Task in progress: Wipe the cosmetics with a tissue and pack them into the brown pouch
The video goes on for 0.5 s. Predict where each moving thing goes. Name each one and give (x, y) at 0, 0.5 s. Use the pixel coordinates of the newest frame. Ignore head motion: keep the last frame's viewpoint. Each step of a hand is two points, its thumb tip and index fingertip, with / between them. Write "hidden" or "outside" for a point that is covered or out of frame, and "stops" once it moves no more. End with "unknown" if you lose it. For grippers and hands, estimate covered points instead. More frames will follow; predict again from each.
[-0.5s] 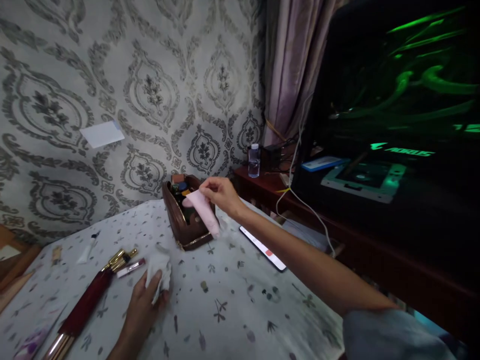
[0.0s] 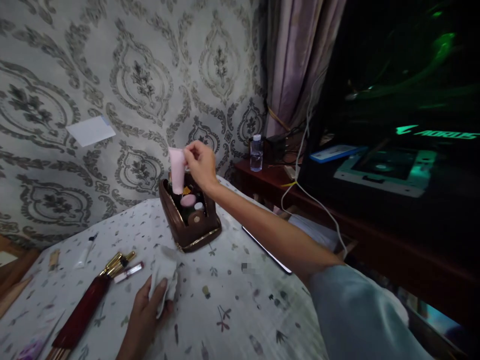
pink cosmetic tube: (177, 170) (172, 187)
right hand: (186, 149)/(185, 154) (178, 172)/(175, 175)

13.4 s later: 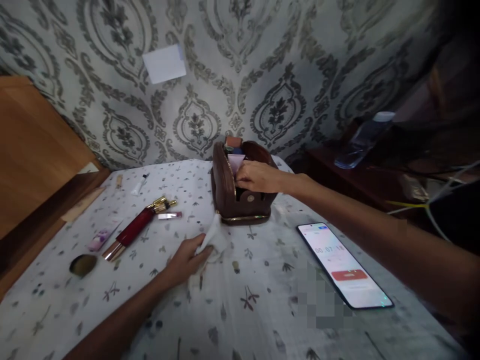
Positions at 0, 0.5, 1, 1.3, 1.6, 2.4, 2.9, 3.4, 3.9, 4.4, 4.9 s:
white tissue: (212, 238) (208, 244) (210, 244) (205, 236) (226, 179) (205, 207) (158, 220) (115, 233) (133, 244) (142, 264) (129, 228)
dark red and rose-gold cosmetic case: (131, 232) (131, 232) (131, 232) (131, 232) (131, 232) (131, 232) (131, 232) (136, 227) (143, 246) (141, 249) (146, 253)
left hand: (214, 246)/(210, 253) (210, 251)/(209, 254) (212, 253)/(213, 250) (205, 237)/(208, 236) (210, 185)/(234, 174) (194, 206)/(203, 200) unknown
right hand: (236, 183)/(244, 191) (238, 183)/(244, 189) (233, 196)/(231, 187) (246, 176)/(240, 181) (246, 177)/(244, 186) (240, 188)/(240, 194) unknown

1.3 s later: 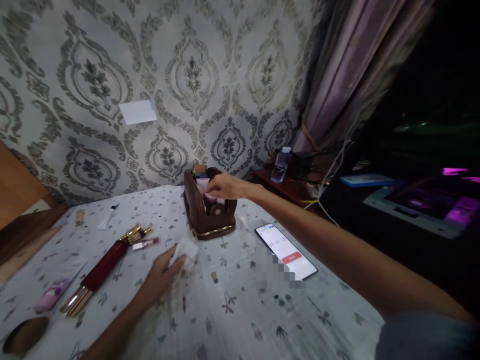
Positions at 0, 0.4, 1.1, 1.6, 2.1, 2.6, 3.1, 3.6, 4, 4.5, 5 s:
white tissue: (185, 252) (198, 198) (182, 225) (136, 247) (81, 274) (105, 281) (120, 299) (100, 264) (104, 264) (127, 291) (113, 262)
dark red and rose-gold cosmetic case: (99, 273) (99, 273) (99, 273) (99, 273) (107, 263) (117, 282) (115, 286) (121, 290) (122, 286) (114, 288) (126, 287)
left hand: (185, 252)/(188, 252) (185, 205)/(203, 194) (173, 225)/(180, 220) unknown
right hand: (212, 195)/(209, 199) (212, 195)/(212, 202) (209, 205)/(210, 210) unknown

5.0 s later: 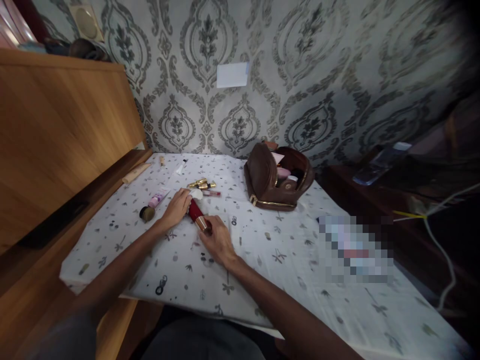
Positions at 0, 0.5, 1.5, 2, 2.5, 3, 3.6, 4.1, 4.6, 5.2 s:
white tissue: (193, 196) (183, 195) (183, 190) (194, 201) (192, 198) (187, 196) (195, 198) (192, 197) (193, 195) (205, 215)
dark red and rose-gold cosmetic case: (198, 216) (200, 208) (200, 208) (205, 210) (205, 210) (203, 208) (204, 211) stops
left hand: (190, 196)/(193, 197) (190, 192)/(189, 200) (187, 186)/(187, 191) (194, 203)/(200, 196) (191, 201)/(198, 196) (186, 196)/(193, 191) (192, 203)/(200, 199) (191, 199)/(198, 195) (191, 199)/(199, 196) (198, 211)/(207, 204)
right hand: (202, 231)/(200, 220) (209, 223)/(212, 213) (210, 222)/(209, 210) (211, 216)/(211, 213) (211, 217)/(211, 214) (208, 223)/(208, 212) (207, 220)/(209, 219) (208, 223)/(209, 214) stops

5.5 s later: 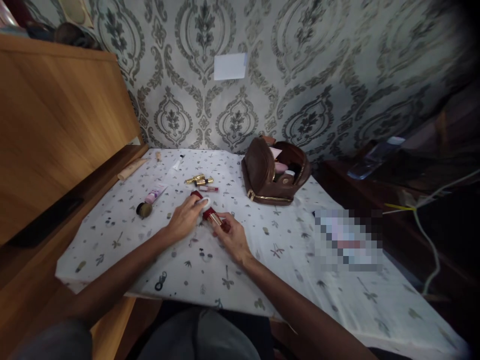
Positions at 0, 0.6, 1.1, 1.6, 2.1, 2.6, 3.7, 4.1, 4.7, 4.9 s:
white tissue: (204, 205) (199, 201) (191, 193) (211, 216) (192, 197) (209, 210) (189, 202) (207, 219) (209, 200) (191, 195)
dark red and rose-gold cosmetic case: (207, 211) (210, 214) (206, 211) (208, 211) (209, 211) (209, 208) (204, 210) (215, 200) (216, 217) (220, 213)
left hand: (198, 209)/(207, 203) (196, 204)/(204, 201) (190, 196)/(197, 194) (204, 215)/(215, 207) (191, 197)/(197, 194) (204, 210)/(212, 201) (191, 181)/(195, 197) (219, 201)/(218, 212) (210, 202)/(206, 209) (190, 190)/(191, 200)
right hand: (212, 221)/(212, 217) (213, 219)/(214, 214) (211, 219)/(213, 217) (218, 216)/(219, 219) (219, 216)/(221, 219) (218, 213)/(219, 217) (209, 224)/(215, 222) (212, 225)/(219, 220) (228, 206)/(232, 210) (235, 202)/(238, 209)

